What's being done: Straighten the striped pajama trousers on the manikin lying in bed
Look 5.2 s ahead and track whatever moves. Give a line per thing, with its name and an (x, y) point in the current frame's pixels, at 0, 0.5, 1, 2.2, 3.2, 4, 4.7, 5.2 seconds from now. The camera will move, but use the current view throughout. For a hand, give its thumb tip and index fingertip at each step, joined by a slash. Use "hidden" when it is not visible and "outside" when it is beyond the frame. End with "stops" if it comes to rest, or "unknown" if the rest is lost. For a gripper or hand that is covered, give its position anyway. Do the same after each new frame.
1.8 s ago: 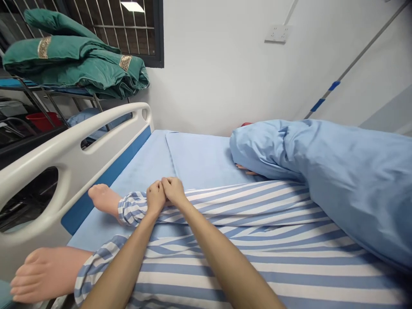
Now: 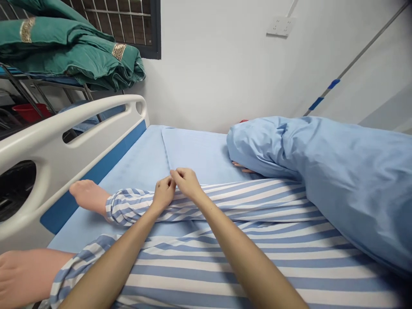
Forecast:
blue and white striped pajama trousers: (241, 230) (244, 238) (250, 238) (275, 242) (250, 237) (250, 235) (249, 235) (254, 235)
left hand: (174, 179)/(174, 188) (180, 182)/(176, 191) (194, 171)/(194, 180) (205, 175)/(202, 184) (220, 177)/(218, 181) (229, 170)/(229, 179) (230, 176)/(229, 182) (245, 161)/(244, 169)
right hand: (173, 174)/(179, 184) (187, 175)/(191, 187) (200, 170)/(200, 180) (214, 170)/(216, 182) (225, 162)/(230, 174) (242, 167)/(240, 179) (246, 166)/(251, 178) (255, 165)/(253, 178)

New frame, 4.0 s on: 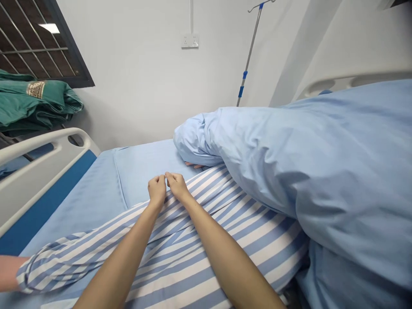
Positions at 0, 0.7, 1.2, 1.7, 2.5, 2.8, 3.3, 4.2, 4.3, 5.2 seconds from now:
blue and white striped pajama trousers: (187, 236) (187, 236) (190, 234) (196, 236) (202, 229) (206, 231) (210, 230) (177, 235) (175, 236) (149, 242)
left hand: (163, 179)/(165, 187) (167, 183)/(170, 188) (174, 165)/(177, 172) (182, 171)/(186, 176) (190, 161)/(195, 166) (193, 164)/(198, 167) unknown
right hand: (167, 173)/(170, 184) (171, 171)/(178, 181) (179, 167)/(182, 179) (186, 164)/(188, 173) (196, 159)/(197, 168) (198, 157)/(200, 167) (199, 157)/(201, 165) (201, 162)/(200, 171) (200, 163)/(200, 171) (76, 220)/(79, 232)

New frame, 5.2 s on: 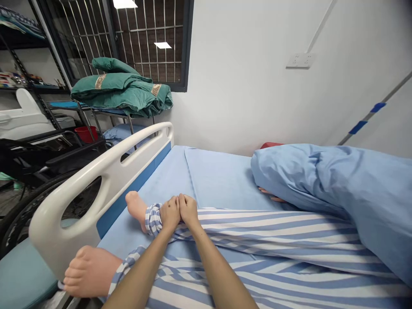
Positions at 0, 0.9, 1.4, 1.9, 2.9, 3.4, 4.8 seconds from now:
blue and white striped pajama trousers: (251, 256) (256, 256) (255, 258) (265, 258) (270, 265) (272, 259) (295, 267)
right hand: (181, 196)/(181, 207) (189, 190)/(187, 202) (195, 195)/(194, 206) (204, 191)/(203, 203) (207, 195)/(208, 207) (135, 189)/(138, 201) (231, 194)/(228, 205)

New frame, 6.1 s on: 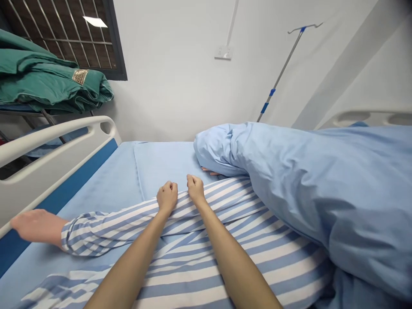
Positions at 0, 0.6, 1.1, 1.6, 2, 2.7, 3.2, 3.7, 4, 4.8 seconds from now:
blue and white striped pajama trousers: (196, 236) (200, 235) (203, 237) (207, 235) (212, 235) (213, 236) (217, 237) (219, 236) (226, 241) (213, 239)
left hand: (172, 186)/(174, 193) (187, 174)/(190, 181) (189, 181)/(191, 186) (194, 183)/(195, 188) (198, 182)/(198, 189) (203, 178)/(206, 183) (207, 180)/(208, 187) (215, 164)/(217, 171) (222, 165)/(224, 171) (206, 181)/(207, 187)
right hand: (187, 178)/(189, 189) (194, 174)/(194, 184) (195, 174)/(197, 183) (200, 178)/(204, 187) (205, 175)/(208, 184) (208, 172)/(211, 181) (218, 169)/(221, 179) (223, 168)/(224, 177) (228, 166)/(227, 174) (215, 174)/(215, 183)

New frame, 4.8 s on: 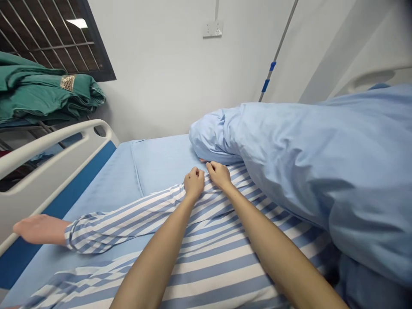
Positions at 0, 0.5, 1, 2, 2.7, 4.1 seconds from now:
blue and white striped pajama trousers: (209, 227) (191, 225) (187, 224) (165, 226) (162, 228) (169, 265)
left hand: (200, 171)/(202, 176) (149, 188)/(149, 195) (110, 205)/(110, 211) (107, 205)/(111, 207) (94, 210)/(93, 221) (77, 277)/(89, 262)
right hand: (208, 163)/(210, 172) (206, 164)/(209, 174) (205, 164)/(207, 173) (105, 200)/(107, 209) (107, 197)/(112, 207) (51, 290)/outside

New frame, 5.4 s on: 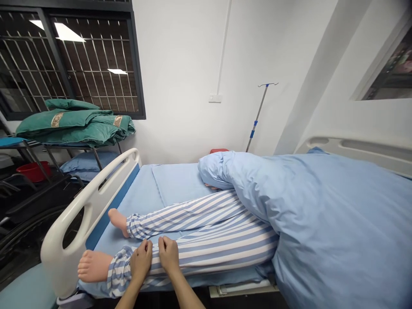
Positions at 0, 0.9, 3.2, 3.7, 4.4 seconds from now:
blue and white striped pajama trousers: (203, 233) (201, 232) (212, 228) (210, 229) (208, 227)
left hand: (149, 243)/(150, 250) (164, 236)/(165, 244) (187, 220)/(190, 229) (188, 232)/(188, 230) (192, 238)/(195, 236)
right hand: (162, 238)/(161, 252) (172, 231)/(168, 242) (196, 227)/(189, 237) (196, 227)/(190, 237) (204, 229)/(200, 238)

